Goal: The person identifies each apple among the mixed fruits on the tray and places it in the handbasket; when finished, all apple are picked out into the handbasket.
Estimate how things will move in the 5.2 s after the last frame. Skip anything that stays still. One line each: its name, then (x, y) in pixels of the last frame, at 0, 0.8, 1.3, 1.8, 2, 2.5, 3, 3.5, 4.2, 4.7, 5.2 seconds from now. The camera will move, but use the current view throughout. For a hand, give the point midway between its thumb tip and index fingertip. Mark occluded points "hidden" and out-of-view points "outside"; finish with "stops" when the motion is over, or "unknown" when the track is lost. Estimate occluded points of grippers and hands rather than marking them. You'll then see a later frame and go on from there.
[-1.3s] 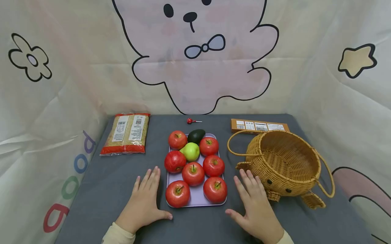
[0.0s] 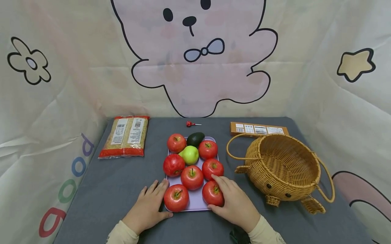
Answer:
red apple: (213, 193) (258, 168) (284, 160) (280, 166) (279, 167) (276, 171) (275, 171) (275, 174) stops
right hand: (212, 193) (260, 167) (287, 156) (284, 163) (282, 164) (279, 168) (279, 168) (276, 148) (216, 173) (209, 176) (211, 176)

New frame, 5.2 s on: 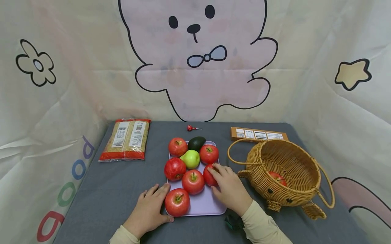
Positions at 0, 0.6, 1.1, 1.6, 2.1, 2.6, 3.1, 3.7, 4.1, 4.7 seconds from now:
red apple: (211, 175) (213, 179) (221, 182) (255, 167) (279, 164) (280, 167) (280, 165) (282, 169) (277, 166) (280, 162)
right hand: (212, 179) (213, 183) (221, 185) (255, 170) (280, 162) (282, 166) (283, 163) (290, 163) (284, 165) (255, 159)

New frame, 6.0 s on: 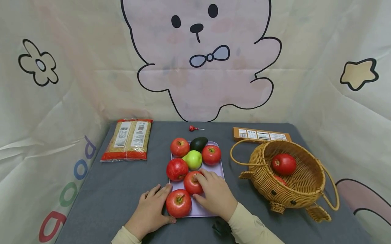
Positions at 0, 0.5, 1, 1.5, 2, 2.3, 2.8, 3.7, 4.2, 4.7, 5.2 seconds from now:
red apple: (194, 183) (194, 183) (200, 184) (223, 175) (264, 165) (287, 162) (290, 168) (287, 171) (285, 173) stops
right hand: (196, 189) (195, 187) (202, 187) (226, 180) (268, 169) (292, 164) (295, 166) (292, 168) (291, 157) (242, 167) (187, 203)

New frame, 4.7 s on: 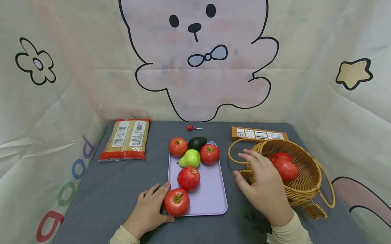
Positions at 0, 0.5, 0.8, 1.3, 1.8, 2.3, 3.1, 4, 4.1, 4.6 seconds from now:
red apple: (177, 203) (177, 203) (175, 202) (175, 202) (176, 204) (179, 205) (237, 182) (295, 169) (295, 169) (287, 168)
right hand: (240, 166) (185, 202) (177, 210) (177, 211) (176, 207) (178, 208) (238, 184) (297, 169) (297, 169) (286, 168)

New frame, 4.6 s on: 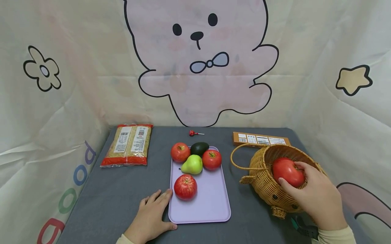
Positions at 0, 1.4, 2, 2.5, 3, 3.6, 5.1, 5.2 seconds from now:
red apple: (291, 173) hidden (297, 186) stops
red pomegranate: (186, 187) (186, 187) (186, 187) (186, 187) (183, 187) (183, 189) (257, 168) (269, 166)
right hand: (290, 173) (272, 166) (228, 179) (192, 195) (186, 193) (184, 195) (263, 170) (275, 167)

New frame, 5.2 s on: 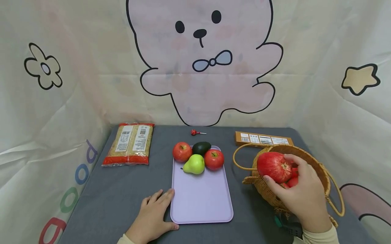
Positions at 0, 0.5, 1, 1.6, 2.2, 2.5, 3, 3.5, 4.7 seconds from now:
red pomegranate: (274, 167) (298, 174) (290, 174) stops
red apple: (214, 159) (214, 159) (214, 159) (214, 159) (214, 159) (214, 159) (214, 159) (211, 159) (245, 158)
right hand: (279, 168) (304, 172) (294, 172) (293, 171) (274, 166) (242, 170) (216, 166) (215, 158) (250, 158)

